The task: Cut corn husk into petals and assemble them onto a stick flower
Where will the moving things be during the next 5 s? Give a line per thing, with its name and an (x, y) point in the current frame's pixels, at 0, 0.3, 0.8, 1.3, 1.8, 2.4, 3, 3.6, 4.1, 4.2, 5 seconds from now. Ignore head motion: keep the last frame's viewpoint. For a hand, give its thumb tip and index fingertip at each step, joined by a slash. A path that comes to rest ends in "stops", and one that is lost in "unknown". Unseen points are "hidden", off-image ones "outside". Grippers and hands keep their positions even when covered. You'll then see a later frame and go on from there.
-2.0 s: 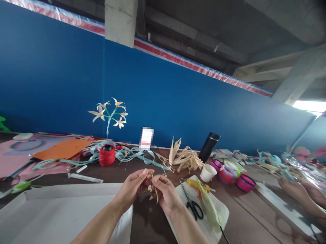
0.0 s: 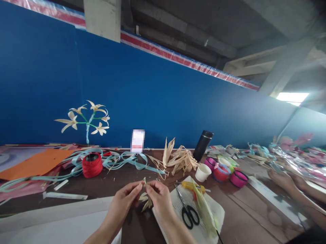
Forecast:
long pale corn husk strip: (144, 183) (145, 182) (145, 188) (144, 196) (139, 195) (133, 195) stops
left hand: (141, 186)/(143, 182) (141, 186)/(142, 182) (144, 190)/(146, 184) (141, 189)/(144, 186) (138, 186)/(141, 185) (138, 184)/(139, 185) (138, 185)/(140, 188) stops
right hand: (146, 185)/(144, 188) (148, 184)/(146, 187) (147, 186)/(147, 179) (144, 189)/(144, 183) (152, 180)/(149, 179) (151, 189)/(147, 188) (150, 193)/(147, 194) (154, 182)/(152, 179) (151, 183)/(149, 180) (151, 183)/(149, 181) (148, 185)/(147, 182)

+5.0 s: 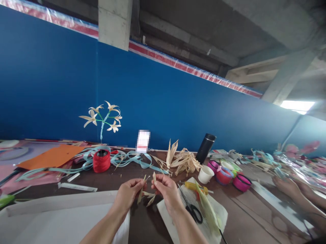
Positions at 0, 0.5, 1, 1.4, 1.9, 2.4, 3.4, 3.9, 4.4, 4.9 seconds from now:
small corn husk petal: (154, 177) (156, 177) (157, 179) (154, 182) (153, 184) (153, 182) (146, 188) (148, 185) (148, 180) (147, 184)
left hand: (146, 180)/(147, 184) (146, 180)/(146, 185) (140, 185)/(142, 188) (139, 187)/(140, 193) (138, 187)/(138, 194) (139, 185)/(139, 191) (145, 188)/(144, 194) (148, 189)/(149, 191) (146, 183)/(147, 185) (148, 188)/(148, 192)
right hand: (155, 180)/(154, 178) (157, 178)/(156, 180) (157, 178)/(157, 182) (154, 183)/(154, 185) (153, 184)/(153, 187) (152, 183)/(152, 187) (148, 184)/(148, 188) (150, 183)/(150, 188) stops

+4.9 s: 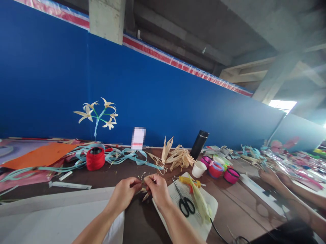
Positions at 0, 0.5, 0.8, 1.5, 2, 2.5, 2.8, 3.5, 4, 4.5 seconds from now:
small corn husk petal: (142, 180) (143, 178) (142, 179) (140, 179) hidden hidden hidden hidden hidden (139, 173)
left hand: (143, 183)/(143, 187) (141, 181)/(142, 184) (140, 184)/(142, 187) (138, 184)/(139, 188) (130, 182)/(131, 187) (132, 183)/(131, 188) (131, 180)/(131, 186) (143, 183)/(146, 181) (144, 181)/(146, 187) (136, 177)/(138, 178)
right hand: (146, 177)/(145, 182) (149, 174)/(146, 181) (146, 177)/(145, 182) (144, 178)/(143, 180) (151, 174)/(151, 172) (150, 176)/(150, 173) (150, 176)/(150, 173) (150, 175)/(144, 172) (148, 175)/(144, 168) (149, 159)/(147, 159)

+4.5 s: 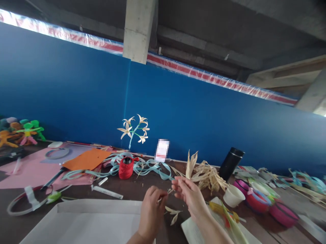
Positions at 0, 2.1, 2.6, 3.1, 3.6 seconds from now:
small corn husk petal: (169, 192) hidden (164, 185) (162, 189) (161, 190)
chopsticks in red-printed sleeve: hidden (136, 139) (181, 168) (182, 214) (185, 213)
left hand: (166, 196)/(167, 198) (166, 193)/(168, 197) (160, 189)/(161, 190) (159, 191)/(158, 191) (159, 192)/(157, 193)
right hand: (179, 178)/(175, 177) (152, 133)/(153, 134) (202, 156)/(202, 156) (199, 185)/(199, 188) (196, 189)/(195, 192)

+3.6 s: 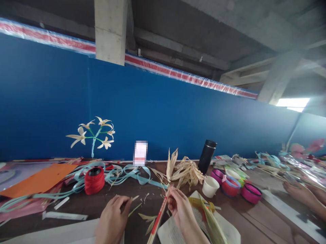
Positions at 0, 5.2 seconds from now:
chopsticks in red-printed sleeve: (159, 217) (76, 164)
right hand: (171, 188)/(171, 191) (115, 159)/(115, 160)

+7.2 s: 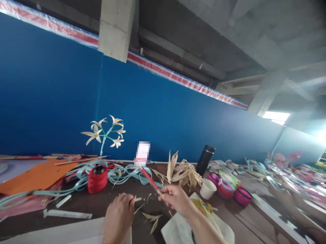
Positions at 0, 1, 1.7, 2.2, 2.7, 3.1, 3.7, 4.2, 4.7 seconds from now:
small corn husk petal: (138, 199) (136, 207) (136, 207) (136, 207) (136, 207) (136, 207) (136, 207) (140, 197) (152, 200)
red and clear plastic chopstick wrapper: (151, 181) (150, 203) (157, 199) (224, 193) (251, 241) (254, 240) stops
wooden chopstick: hidden (148, 202) (143, 196) (125, 180) (132, 187) (152, 184) (166, 196) (164, 196) (156, 197)
left hand: (133, 198)/(134, 204) (133, 190)/(134, 190) (125, 187)/(127, 190) (117, 186)/(118, 183) (133, 193)/(134, 183) (146, 201)/(147, 200) (133, 204)/(133, 210) (138, 197)/(137, 202) (153, 201)/(150, 202)
right hand: (163, 196)/(159, 196) (165, 211)/(163, 216) (174, 202)/(171, 206) (240, 211)/(237, 205) (252, 239)/(248, 230) (155, 193)/(151, 193) (167, 190)/(164, 195) (164, 195)/(162, 199) (160, 199)/(154, 195)

